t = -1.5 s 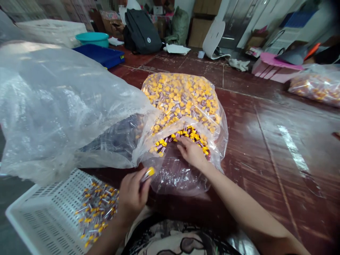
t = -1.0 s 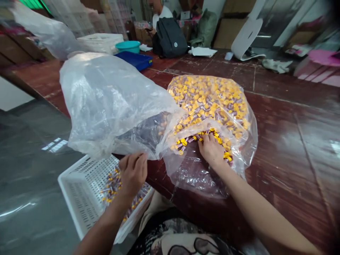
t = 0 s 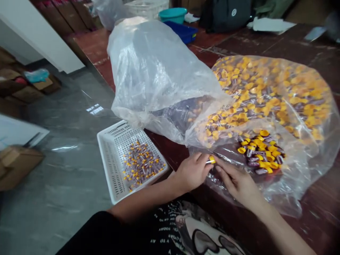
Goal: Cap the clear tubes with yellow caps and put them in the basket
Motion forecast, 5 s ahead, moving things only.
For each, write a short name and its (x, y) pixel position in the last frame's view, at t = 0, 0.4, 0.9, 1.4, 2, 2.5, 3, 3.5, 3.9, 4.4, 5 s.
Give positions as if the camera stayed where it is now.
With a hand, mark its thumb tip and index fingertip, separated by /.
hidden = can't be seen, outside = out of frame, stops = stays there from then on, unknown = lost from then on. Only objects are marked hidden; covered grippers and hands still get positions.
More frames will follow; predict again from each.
yellow cap with purple stem: hidden hidden hidden (247, 150) (233, 156) hidden hidden hidden hidden hidden hidden
yellow cap with purple stem: hidden hidden hidden hidden hidden hidden (236, 143) (240, 154) (229, 151) hidden hidden
left hand: (212, 168)/(212, 159) (150, 171)/(153, 165) (192, 115)/(187, 114) (201, 121)/(195, 117) (231, 162)/(230, 153) (148, 167)/(147, 163) (179, 106)/(175, 103) (232, 159)/(235, 149) (227, 158)/(229, 148) (144, 168)/(145, 167) (194, 118)/(193, 111)
right hand: (220, 171)/(213, 156) (232, 140)/(230, 133) (237, 143)/(233, 137) (253, 154)/(252, 143) (241, 168)/(235, 151) (225, 141)/(231, 141) (240, 147)/(242, 140) (247, 161)/(243, 148) (234, 165)/(231, 146) (225, 140)/(225, 134) (245, 152)/(243, 143)

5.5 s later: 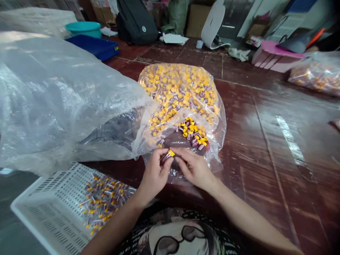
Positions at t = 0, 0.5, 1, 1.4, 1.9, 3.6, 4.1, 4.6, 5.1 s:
yellow cap with purple stem: (170, 154) (113, 189) hidden hidden hidden hidden hidden hidden hidden
clear tube: (166, 157) (110, 194) hidden hidden hidden hidden hidden hidden hidden
yellow cap with purple stem: hidden hidden hidden (187, 138) (179, 145) hidden hidden hidden hidden
left hand: (170, 159)/(169, 151) (118, 193)/(115, 187) (123, 147)/(124, 138) (157, 147)/(154, 139) (177, 152)/(176, 148) (120, 133)/(124, 129) (120, 125)/(127, 122) (163, 144)/(169, 141) (167, 146)/(170, 152)
right hand: (178, 160)/(170, 149) (188, 133)/(186, 130) (187, 135)/(187, 136) (193, 137)/(193, 141) (185, 147)/(181, 143) (184, 129)/(183, 126) unknown

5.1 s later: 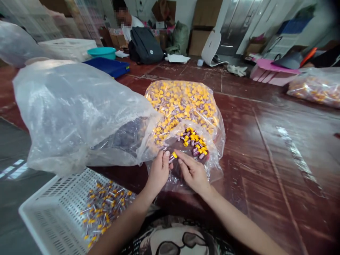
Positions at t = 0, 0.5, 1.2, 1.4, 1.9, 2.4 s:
yellow cap with purple stem: (174, 156) (144, 185) hidden hidden hidden hidden
clear tube: (171, 159) (139, 187) hidden hidden hidden hidden
yellow cap with purple stem: hidden hidden hidden (188, 146) (181, 154) (180, 153)
clear tube: hidden hidden hidden (136, 138) (176, 157) (176, 155)
left hand: (168, 154)/(171, 160) (139, 185)/(139, 182) (135, 145)/(135, 140) (136, 141)/(135, 136) (177, 161)/(177, 154) (180, 155)/(180, 150)
right hand: (180, 163)/(174, 151) (177, 159)/(171, 152) (188, 145)/(185, 147) (189, 147)/(186, 148) (185, 158)/(181, 150) (185, 155)/(180, 149)

